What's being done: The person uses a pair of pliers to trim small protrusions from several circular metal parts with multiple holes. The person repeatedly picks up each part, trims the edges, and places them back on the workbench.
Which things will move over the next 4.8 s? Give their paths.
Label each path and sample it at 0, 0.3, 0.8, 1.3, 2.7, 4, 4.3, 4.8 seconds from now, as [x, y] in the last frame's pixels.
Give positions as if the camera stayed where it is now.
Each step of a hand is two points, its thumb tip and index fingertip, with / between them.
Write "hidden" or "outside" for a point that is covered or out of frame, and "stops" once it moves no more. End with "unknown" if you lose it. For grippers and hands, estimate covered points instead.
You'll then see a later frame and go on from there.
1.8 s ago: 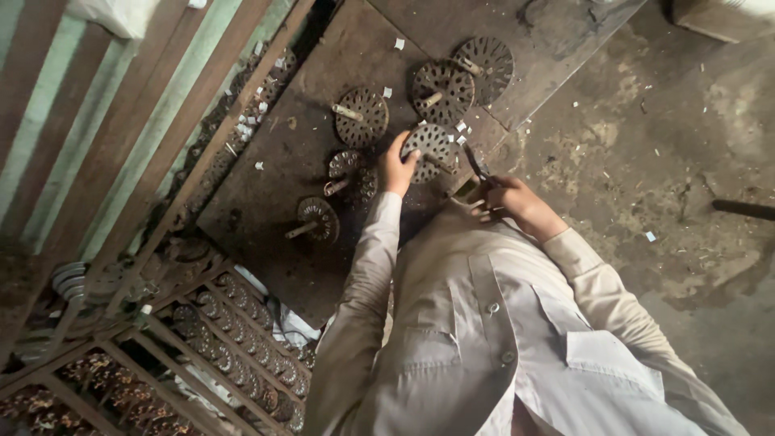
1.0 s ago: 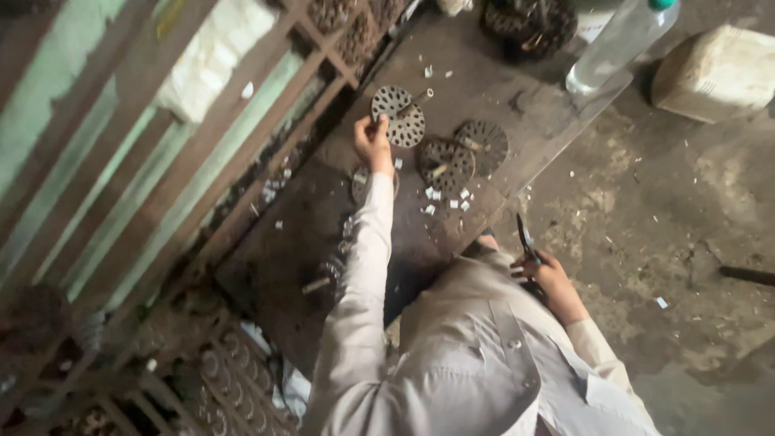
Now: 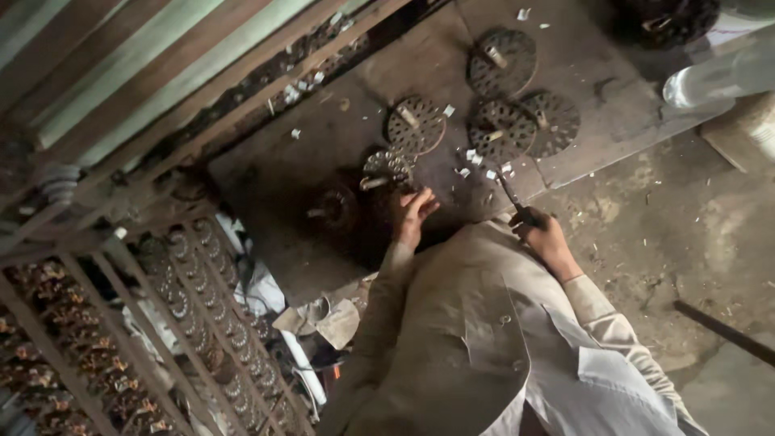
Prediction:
green-handled cutting pliers: [517, 205] [510, 214] [548, 263] [528, 250] [525, 228] [529, 228] [527, 227] [524, 224]
perforated metal disc with shaft: [415, 126] [415, 126] [447, 121] [445, 129] [481, 186] [474, 187] [474, 190] [477, 192]
left hand: [425, 192]/[427, 191] [425, 150]/[431, 142] [443, 134]/[450, 127] [447, 172]/[448, 166] [471, 220]/[479, 164] [449, 189]/[469, 156] [452, 185]/[463, 161] [457, 190]/[463, 170]
right hand: [521, 229]/[513, 221] [516, 243]/[507, 235] [541, 286]/[535, 277] [527, 273]/[520, 266] [522, 250]/[516, 246] stops

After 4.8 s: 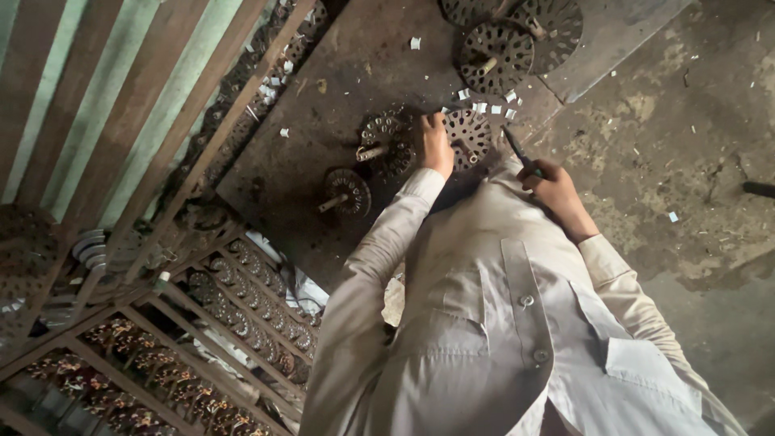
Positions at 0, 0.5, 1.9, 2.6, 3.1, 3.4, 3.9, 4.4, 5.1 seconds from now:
green-handled cutting pliers: [522, 156] [523, 158] [502, 165] [507, 172] [523, 170] [522, 175] [514, 181] [510, 180] [502, 172]
perforated metal disc with shaft: [464, 138] [481, 145] [458, 136] [464, 145] [469, 144] [469, 139] [469, 136] [466, 135] [471, 104]
left hand: [443, 142]/[442, 119] [471, 122]/[473, 119] [449, 120]/[427, 115] [447, 127]/[432, 127] [446, 152]/[435, 151] [455, 182]/[461, 153] [466, 176]/[468, 144] [467, 171]/[463, 143] [475, 129]/[467, 119]
right hand: [527, 181]/[521, 177] [528, 180]/[521, 178] [519, 190]/[512, 188] [517, 195]/[512, 192] [523, 192]/[518, 190] [519, 195]/[515, 192] [512, 199]/[507, 195] [510, 200]/[504, 196] [506, 195]/[499, 188]

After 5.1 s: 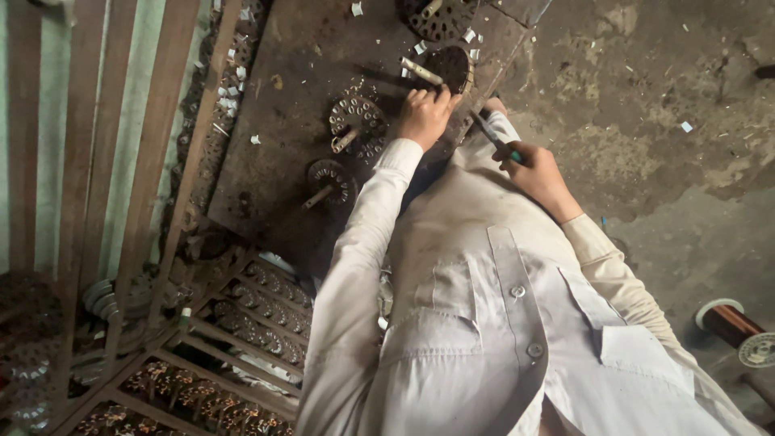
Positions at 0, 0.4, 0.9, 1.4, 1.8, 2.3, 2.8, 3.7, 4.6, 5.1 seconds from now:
green-handled cutting pliers: [496, 140] [489, 129] [485, 127] [485, 130] [474, 122] [479, 125] [471, 134] [466, 135] [462, 126] [466, 131]
perforated metal disc with shaft: [446, 75] [441, 84] [437, 83] [434, 85] [433, 82] [438, 95] [434, 103] [432, 103] [437, 96] [435, 97]
left hand: [457, 100]/[446, 91] [452, 113]/[439, 100] [450, 114]/[439, 105] [448, 115]/[436, 105] [448, 114]/[436, 106] [432, 110]/[426, 103] [419, 59]/[420, 69] [425, 56]/[420, 75] [435, 47]/[429, 59] [433, 49]/[428, 63]
right hand: [506, 165]/[498, 159] [498, 146]/[494, 142] [499, 150]/[493, 146] [498, 145]/[491, 143] [487, 146]/[486, 139] [482, 146]/[485, 135] [480, 152]/[483, 139] [477, 150]/[476, 141] [473, 153]/[475, 143] [481, 158]/[478, 151]

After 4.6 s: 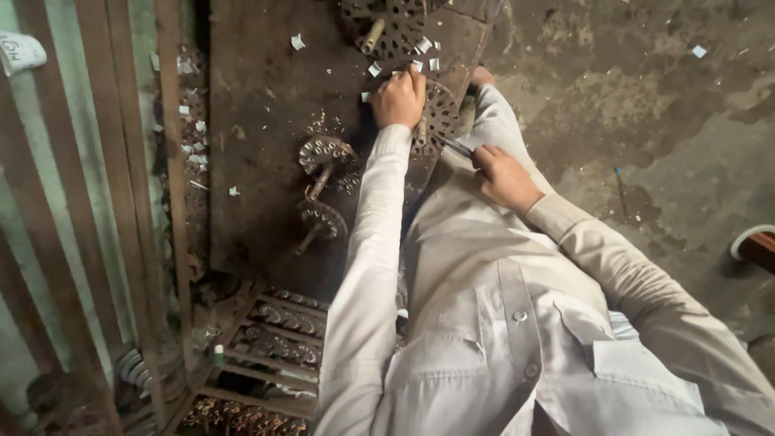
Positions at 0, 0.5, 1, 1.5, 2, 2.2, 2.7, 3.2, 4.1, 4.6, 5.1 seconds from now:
green-handled cutting pliers: [461, 149] [466, 153] [464, 173] [454, 136] [444, 99] [440, 90] [419, 86] [418, 88] [453, 86] [465, 106] [474, 104]
perforated metal disc with shaft: [429, 117] [427, 120] [428, 126] [421, 126] [382, 122] [388, 114] [392, 114] [390, 115] [418, 106] [423, 117] [436, 112]
left hand: [416, 70]/[413, 80] [415, 73]/[412, 85] [415, 74]/[413, 86] [411, 78]/[408, 88] [413, 152]/[376, 127] [415, 138]/[378, 115] [420, 132]/[390, 112] [417, 139]/[391, 121] [449, 131]/[424, 118] [454, 135]/[428, 127] [461, 128]/[447, 131]
right hand: [478, 174]/[479, 164] [487, 177]/[483, 171] [477, 193]/[471, 189] [497, 180]/[490, 174] [452, 129]/[443, 118] [437, 115]/[435, 109] [416, 107]/[419, 100] [409, 107]/[412, 92] [450, 105]/[452, 106] [455, 118]/[451, 114] [463, 112]/[461, 118]

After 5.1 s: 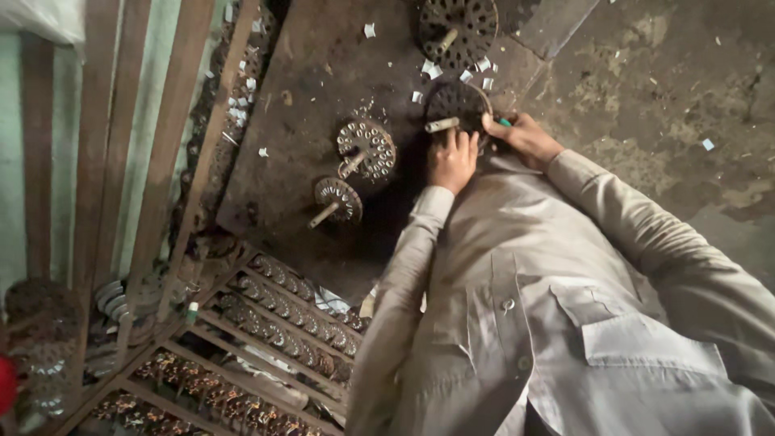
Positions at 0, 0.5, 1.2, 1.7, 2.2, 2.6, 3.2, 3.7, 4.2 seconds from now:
green-handled cutting pliers: [495, 114] [482, 114] [486, 117] [488, 129] [455, 118] [437, 104] [418, 94] [445, 96] [440, 104]
perforated metal disc with shaft: [458, 114] [447, 135] [448, 130] [445, 130] [411, 123] [426, 116] [414, 118] [419, 136] [442, 149]
left hand: [477, 135]/[464, 136] [452, 168]/[447, 148] [477, 152]/[455, 131] [474, 154]/[456, 137] [403, 129]/[403, 126] [426, 132]/[421, 133] [407, 123]/[409, 127] [416, 162]/[412, 156] [440, 173]/[426, 153]
right hand: [484, 118]/[479, 126] [481, 126]/[481, 130] [484, 131]/[485, 142] [476, 137]/[476, 141] [449, 131]/[446, 135] [421, 129]/[428, 116] [414, 120]/[435, 110] [441, 111]/[441, 110] [430, 120]/[430, 116]

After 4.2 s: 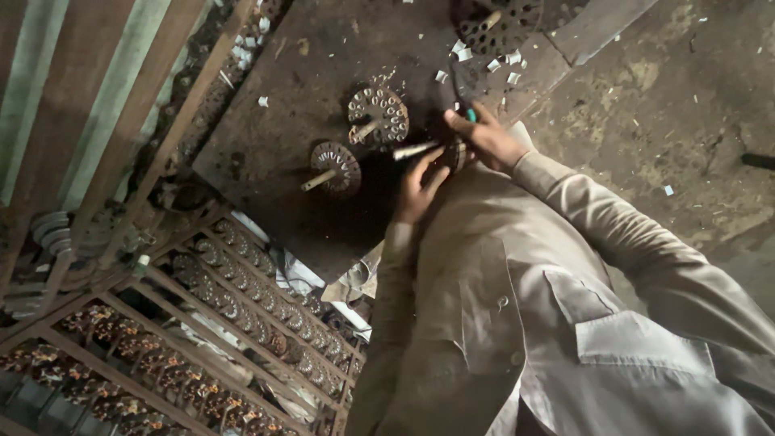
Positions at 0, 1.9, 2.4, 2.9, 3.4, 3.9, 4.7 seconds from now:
green-handled cutting pliers: [464, 103] [446, 114] [457, 113] [463, 113] [481, 121] [499, 134] [493, 173]
perforated metal disc with shaft: [455, 148] [428, 141] [445, 145] [449, 149] [457, 143] [447, 148] [443, 113]
left hand: [449, 171]/[438, 148] [422, 135]/[417, 130] [443, 151]/[441, 143] [443, 157]/[440, 148] [467, 170]/[452, 146] [461, 181]/[459, 159] [422, 143]/[435, 132]
right hand: [452, 116]/[449, 113] [496, 119]/[444, 128] [457, 130]/[467, 117] [456, 131]/[460, 125] [481, 137]/[479, 139] [490, 153]/[494, 151] [502, 194]/[495, 187]

